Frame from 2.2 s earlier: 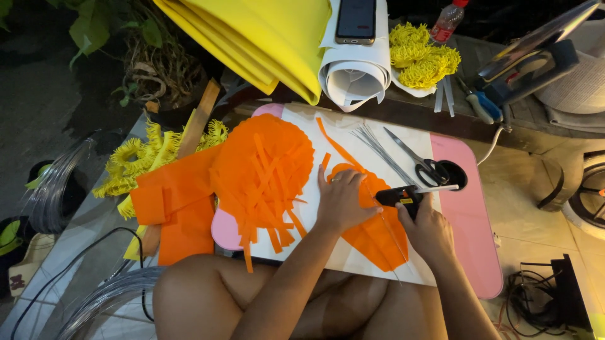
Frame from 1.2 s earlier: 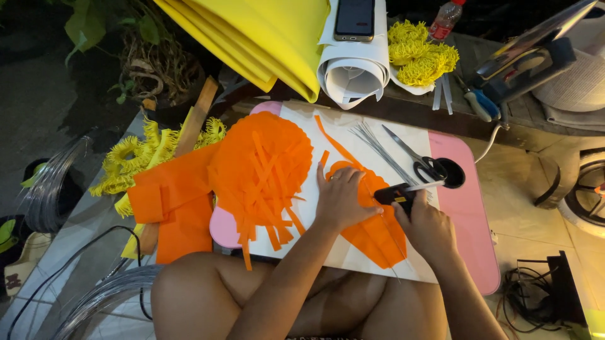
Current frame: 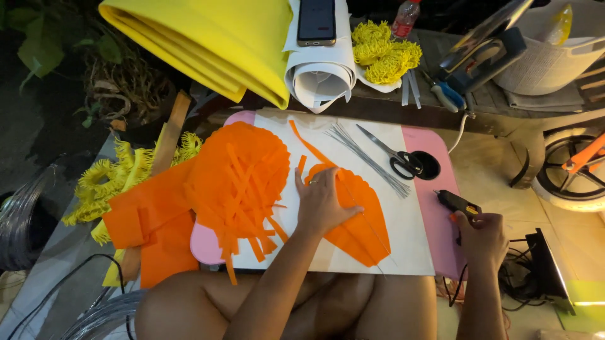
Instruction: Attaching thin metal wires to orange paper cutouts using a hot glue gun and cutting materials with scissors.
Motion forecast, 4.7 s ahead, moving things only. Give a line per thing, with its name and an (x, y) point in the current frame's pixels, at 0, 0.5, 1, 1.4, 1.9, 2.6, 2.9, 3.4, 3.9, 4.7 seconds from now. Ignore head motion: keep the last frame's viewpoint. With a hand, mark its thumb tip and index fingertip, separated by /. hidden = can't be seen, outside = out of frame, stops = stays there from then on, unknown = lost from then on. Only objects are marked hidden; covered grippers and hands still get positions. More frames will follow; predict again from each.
long narrow orange paper strip: (311, 148) (311, 148) (339, 162) (343, 178) (345, 186) (345, 192) (347, 192) (345, 193) (344, 192) (369, 218)
right hand: (458, 214)/(480, 222) (367, 184)/(368, 178) (348, 176)/(350, 173) (358, 185)/(358, 179) (364, 192)/(362, 188) (364, 200)/(361, 195) (364, 200)/(360, 195) (365, 192)/(349, 185) (346, 195)/(343, 179) (379, 212)/(374, 216)

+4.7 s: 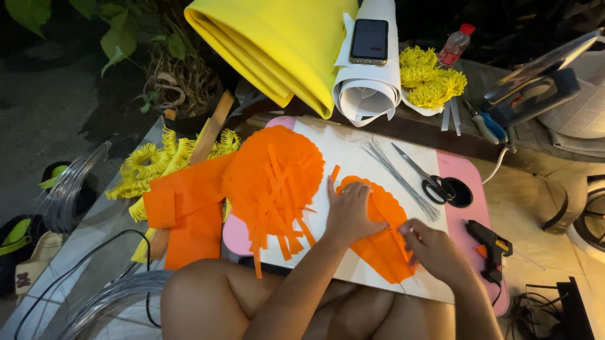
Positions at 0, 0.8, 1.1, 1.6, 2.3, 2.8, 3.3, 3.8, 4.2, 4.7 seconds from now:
long narrow orange paper strip: (400, 238) (405, 255) (404, 255) (401, 255) (387, 260) (392, 261) stops
left hand: (386, 224)/(369, 192) (387, 220)/(368, 192) (388, 219)/(368, 193) (367, 209)/(367, 195) (365, 207)/(367, 189) (365, 208)/(369, 189) (381, 220)/(385, 209) (379, 213)/(380, 193) (374, 208)/(377, 185) (381, 216)/(386, 197)
right hand: (407, 235)/(401, 238) (388, 209)/(381, 199) (390, 215)/(377, 200) (393, 217)/(386, 209) (395, 227)/(377, 213) (402, 241)/(384, 224) (405, 247)/(392, 235) (405, 247)/(388, 225) (409, 251)/(390, 226) (409, 251)/(391, 226)

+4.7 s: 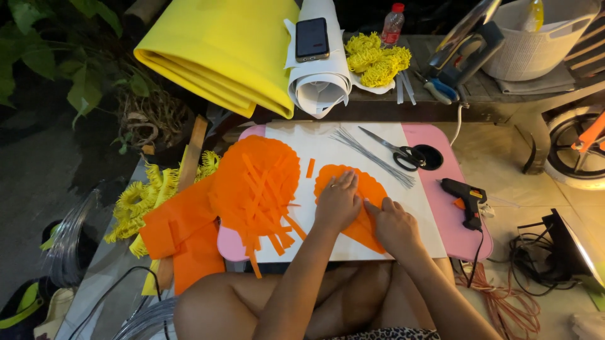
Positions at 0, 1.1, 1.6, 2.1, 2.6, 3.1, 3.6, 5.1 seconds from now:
long narrow orange paper strip: (375, 232) (379, 237) (384, 216) hidden hidden hidden hidden hidden
left hand: (355, 196)/(357, 177) (357, 206)/(358, 193) (356, 205)/(357, 195) (355, 206)/(355, 191) (354, 205)/(353, 189) (353, 206)/(352, 189) (352, 205)/(350, 187) (371, 219)/(351, 184)
right hand: (386, 221)/(366, 203) (376, 218)/(370, 206) (387, 210)/(383, 204) (381, 220)/(383, 221) (377, 213)/(387, 223) (371, 211)/(383, 225) (376, 215)/(381, 221) (403, 246)/(394, 239)

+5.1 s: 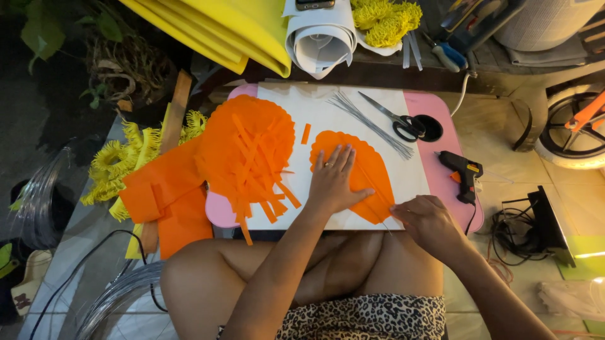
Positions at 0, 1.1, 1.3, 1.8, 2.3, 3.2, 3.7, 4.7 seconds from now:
black hot glue gun: (462, 167) (462, 167) (462, 167) (462, 167) (462, 167) (466, 168) (416, 165) (388, 158)
long narrow orange paper strip: hidden hidden hidden (378, 133) (348, 118) stops
right hand: (402, 218)/(394, 211) (401, 220)/(394, 214) (399, 219)/(394, 213) (387, 121)/(384, 120) (360, 119)/(353, 110) (474, 185)/(476, 192) (428, 188)/(420, 175) (392, 167)/(401, 169)

